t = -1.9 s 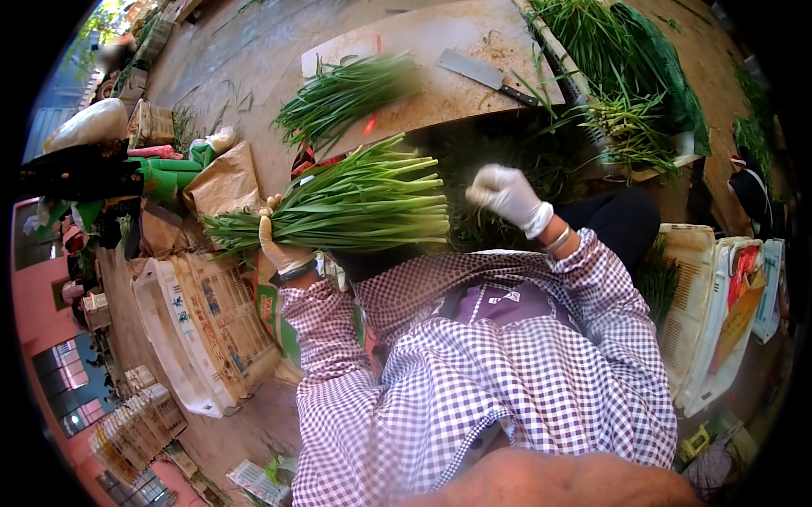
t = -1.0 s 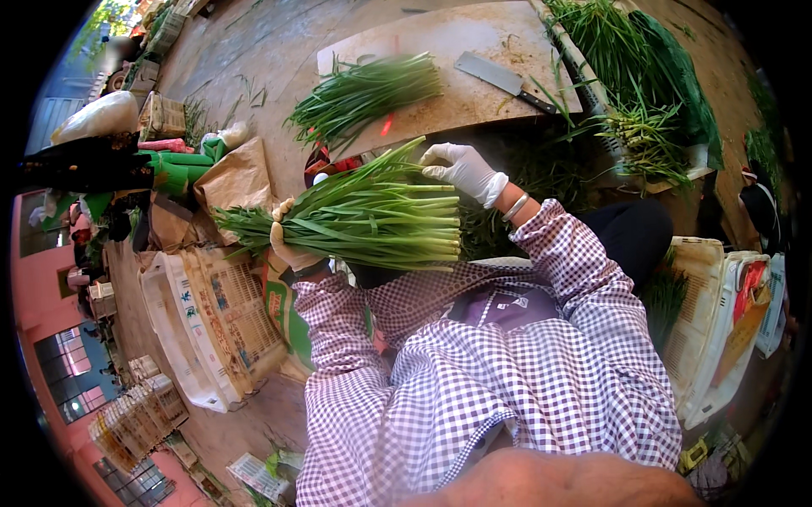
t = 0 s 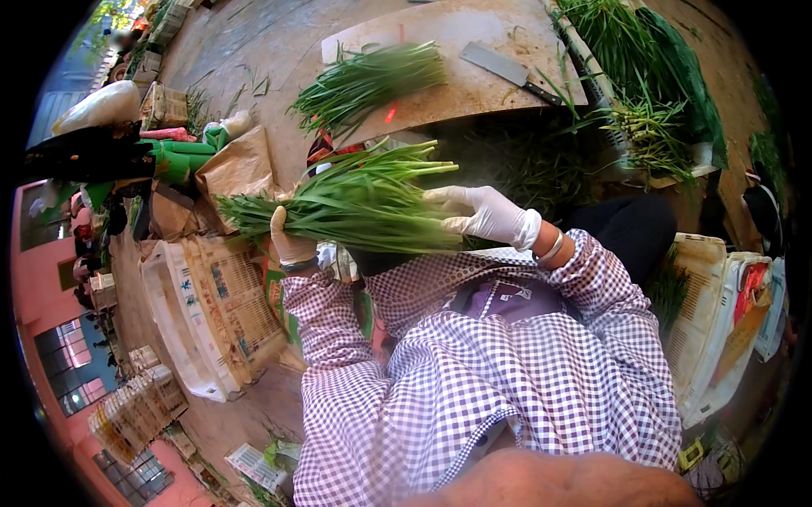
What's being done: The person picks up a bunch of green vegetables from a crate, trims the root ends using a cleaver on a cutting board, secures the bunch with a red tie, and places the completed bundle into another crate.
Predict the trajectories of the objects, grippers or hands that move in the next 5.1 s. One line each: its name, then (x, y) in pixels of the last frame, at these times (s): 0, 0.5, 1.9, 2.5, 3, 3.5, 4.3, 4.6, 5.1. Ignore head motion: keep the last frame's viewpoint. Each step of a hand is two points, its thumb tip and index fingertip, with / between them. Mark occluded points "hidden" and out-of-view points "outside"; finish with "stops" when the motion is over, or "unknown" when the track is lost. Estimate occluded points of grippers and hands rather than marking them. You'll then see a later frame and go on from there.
bunch of green garlic chives: (353, 207) (354, 203) (345, 217) (343, 213) (353, 198) (359, 195) (342, 223) stops
left hand: (277, 211)/(291, 192) (274, 221)/(284, 192) (268, 224)/(271, 204) (263, 220)/(261, 202) (274, 215)/(287, 189) (280, 214)/(292, 191) (267, 233)/(274, 207) stops
right hand: (444, 221)/(429, 194) (441, 193)/(436, 194) (419, 244)/(410, 234) (410, 229)/(402, 224) (426, 186)/(418, 186) (504, 171)/(507, 150) (461, 218)/(465, 216) (446, 261)/(433, 230) (453, 256)/(455, 244)

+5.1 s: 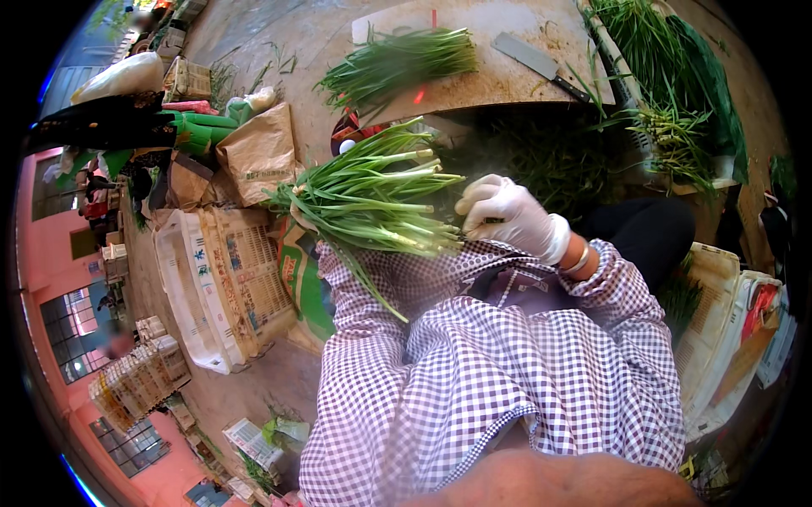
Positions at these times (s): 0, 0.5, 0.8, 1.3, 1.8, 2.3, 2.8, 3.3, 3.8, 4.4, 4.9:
bunch of green garlic chives: (363, 199) (364, 196) (363, 199) (354, 198) (356, 211) (352, 210) (350, 218) (357, 217) (358, 218) (363, 213) (371, 214)
left hand: (285, 204)/(292, 179) (285, 203)/(290, 179) (287, 205)/(290, 185) (278, 185)/(291, 176) (287, 191)/(299, 184) (285, 190)/(300, 184) (289, 196)/(300, 189) (288, 205)/(297, 194) (294, 201)/(302, 187) (298, 193)/(316, 179) (301, 200)/(322, 181)
right hand: (475, 239)/(478, 227) (455, 249)/(448, 235) (494, 213)/(492, 202) (453, 154)/(442, 103) (433, 189)/(432, 171) (398, 181)/(400, 171) (383, 180)/(385, 172) (465, 160)/(468, 160) (399, 149)/(395, 143) (425, 174)/(417, 178) (450, 188)/(442, 172)

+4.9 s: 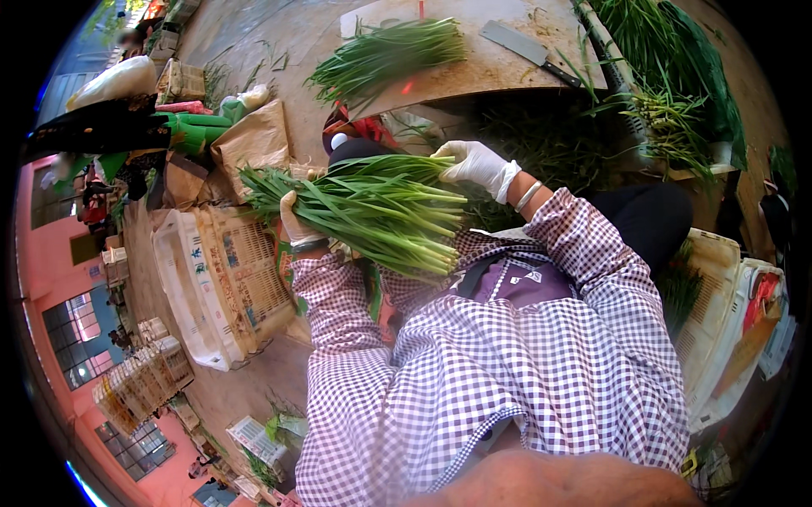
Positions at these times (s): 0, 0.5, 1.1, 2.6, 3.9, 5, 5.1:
bunch of green garlic chives: (362, 205) (363, 204) (362, 201) (352, 218) (337, 188) (528, 130) (540, 132)
left hand: (292, 193)/(312, 174) (291, 197)/(306, 181) (282, 202)/(295, 180) (271, 206)/(280, 201) (278, 171)/(291, 162) (542, 150)/(513, 70) (567, 158)/(534, 60)
right hand: (439, 178)/(432, 161) (509, 141)/(506, 137) (439, 200)/(429, 190) (415, 187)/(406, 169) (413, 218)/(409, 177) (588, 101)/(591, 100) (586, 99)/(589, 99)

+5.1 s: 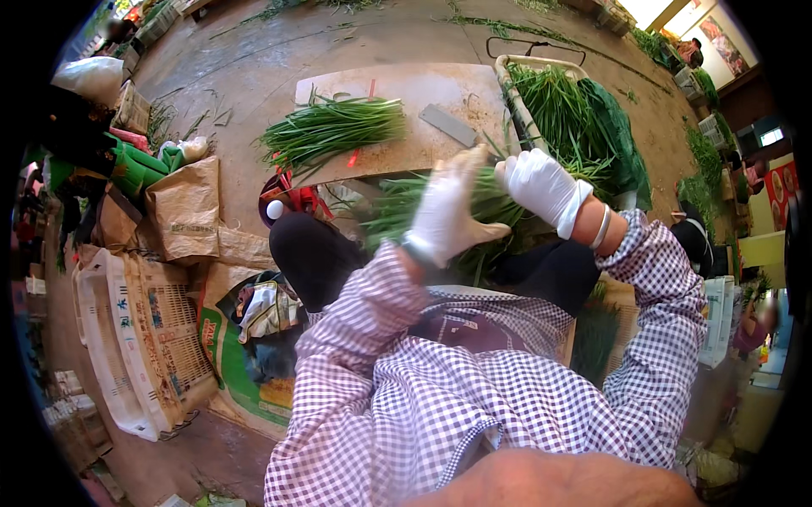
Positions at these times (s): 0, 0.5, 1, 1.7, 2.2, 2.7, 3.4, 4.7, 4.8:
bunch of green garlic chives: (476, 203) (501, 198) (481, 179) (368, 176) (282, 124) (320, 129) (336, 125) (325, 139) (324, 141)
left hand: (501, 222)/(483, 144) (428, 247)/(419, 239) (559, 216)/(522, 135) (447, 160)/(431, 130) (322, 119)/(330, 81) (373, 143)/(373, 102) (376, 148)/(376, 105) (387, 148)/(373, 113) (386, 153)/(370, 108)
right hand: (515, 174)/(518, 173) (579, 152)/(581, 154) (578, 164)/(573, 150) (489, 157)/(480, 140) (358, 89)/(353, 84) (385, 115)/(384, 107) (409, 106)/(407, 104) (390, 149)/(384, 108) (395, 152)/(383, 110)

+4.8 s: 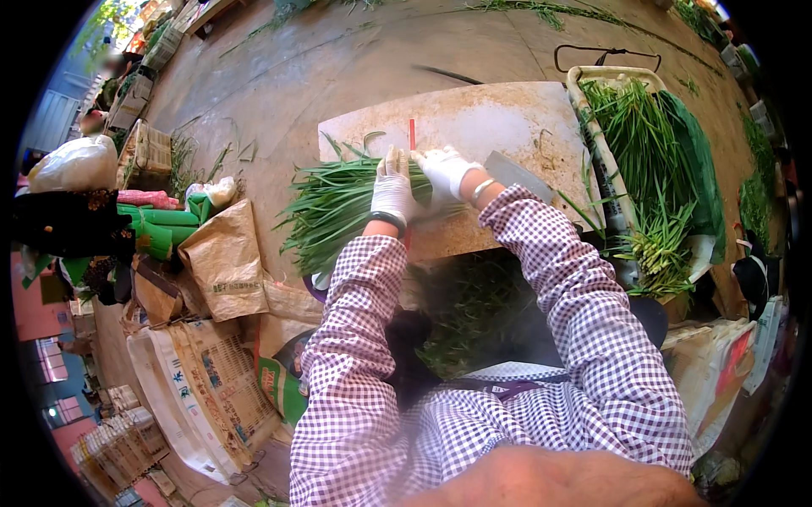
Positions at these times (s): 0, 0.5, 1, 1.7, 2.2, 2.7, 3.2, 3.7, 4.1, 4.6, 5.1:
red tie strip: (412, 134) (412, 134) (412, 134) (415, 145) (399, 197) (409, 187) (407, 198) (418, 203) (414, 200) (416, 201) (414, 211)
left hand: (428, 207)/(402, 152) (425, 216)/(406, 165) (418, 212)/(403, 157) (423, 211)/(415, 165) (425, 215)/(415, 164) (421, 216)/(413, 163) (418, 231)/(416, 169) (433, 225)/(417, 175) (433, 224)/(416, 176) (431, 217)/(417, 172) (422, 207)/(416, 205)
right hand: (438, 208)/(418, 151) (430, 189)/(415, 158) (425, 177)/(421, 170) (405, 134)/(414, 124) (425, 203)/(415, 195) (425, 264)/(421, 257) (421, 217)/(416, 213) (440, 198)/(440, 169) (431, 207)/(424, 184) (429, 207)/(424, 198) (425, 204)/(423, 196)

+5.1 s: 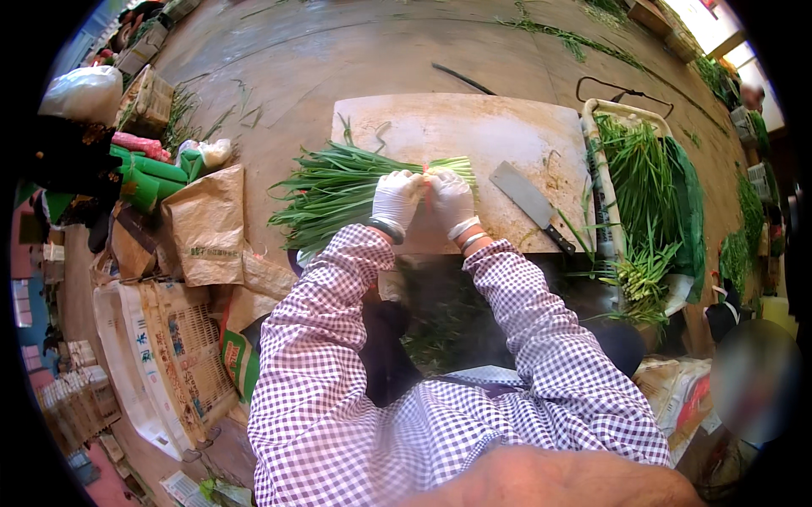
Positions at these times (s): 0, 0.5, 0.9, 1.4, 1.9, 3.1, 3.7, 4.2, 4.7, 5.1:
bunch of green garlic chives: (355, 188) (339, 174) (327, 174) (342, 174) (344, 174) (339, 168) (356, 180) stops
red tie strip: (425, 185) (419, 164) (418, 168) (420, 179) (421, 179) hidden hidden (421, 188) stops
left hand: (428, 188)/(422, 185) (417, 130)/(417, 129) (418, 142)/(419, 140) (426, 147)/(422, 145) (426, 149)/(424, 145) (409, 140)/(404, 138) (433, 203)/(412, 200) (442, 198)/(423, 193) (427, 199)/(414, 199) (416, 188)/(411, 188)
right hand: (430, 187)/(429, 179) (419, 136)/(421, 134) (422, 146)/(421, 142) (431, 172)/(427, 167) (430, 173)/(427, 169) (399, 178)/(401, 178) (413, 183)/(414, 178) (417, 189)/(419, 183) (415, 171)/(414, 175) (427, 171)/(425, 166)

